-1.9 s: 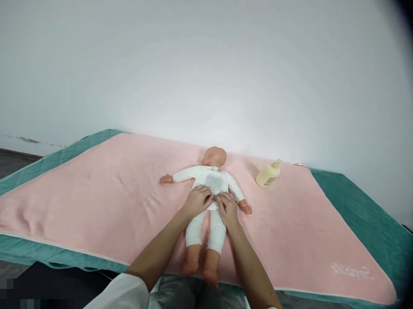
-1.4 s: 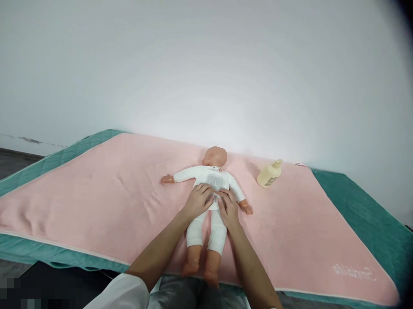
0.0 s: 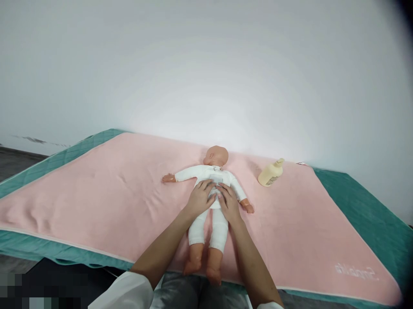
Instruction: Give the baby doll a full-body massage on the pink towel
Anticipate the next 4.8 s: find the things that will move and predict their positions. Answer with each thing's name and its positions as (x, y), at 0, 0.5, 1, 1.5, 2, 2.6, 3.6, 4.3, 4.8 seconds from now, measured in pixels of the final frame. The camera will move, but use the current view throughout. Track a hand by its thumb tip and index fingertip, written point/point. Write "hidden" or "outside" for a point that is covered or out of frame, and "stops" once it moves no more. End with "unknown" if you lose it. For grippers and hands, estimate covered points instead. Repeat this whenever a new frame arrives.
left hand: (214, 194)/(218, 185) (216, 183)/(219, 180) (214, 181)/(217, 180) (212, 181)/(217, 177) (213, 181)/(216, 178) (213, 181)/(217, 175) (214, 181)/(216, 174) (211, 195)/(209, 204) (210, 197)/(209, 205)
right hand: (220, 194)/(215, 187) (224, 182)/(217, 180) (223, 182)/(216, 180) (223, 183)/(217, 177) (220, 181)/(216, 178) (221, 181)/(217, 175) (219, 180)/(216, 174) (226, 199)/(219, 200) (222, 201)/(215, 202)

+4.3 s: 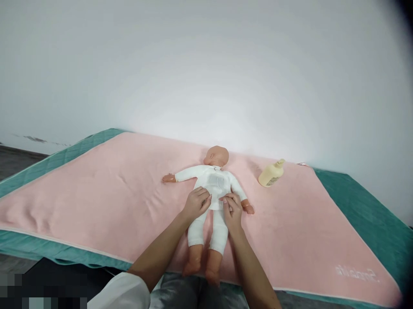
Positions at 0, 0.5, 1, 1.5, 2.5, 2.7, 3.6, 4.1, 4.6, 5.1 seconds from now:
left hand: (211, 196)/(210, 204) (210, 197)/(209, 205) (209, 198)/(213, 201) (211, 196)/(214, 198) (213, 196)/(215, 192) (216, 192)/(215, 194) (215, 188)/(216, 186) (215, 183)/(217, 183) (215, 182)/(217, 180) (212, 178)/(216, 177)
right hand: (226, 200)/(219, 200) (222, 201)/(215, 202) (224, 200)/(217, 199) (223, 198)/(216, 198) (222, 196)/(216, 193) (223, 195)/(217, 193) (222, 189)/(215, 186) (220, 188)/(215, 181) (220, 186)/(214, 180) (219, 182)/(212, 177)

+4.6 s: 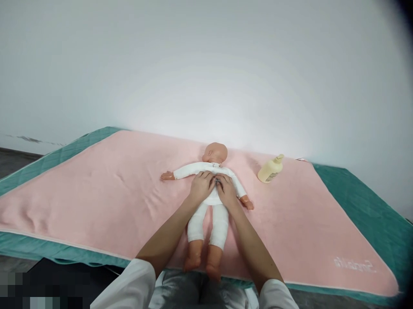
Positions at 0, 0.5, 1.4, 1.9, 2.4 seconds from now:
left hand: (214, 179)/(216, 177) (211, 175)/(215, 174) (211, 174)/(215, 169) (210, 174)/(214, 171) (197, 170)/(202, 170)

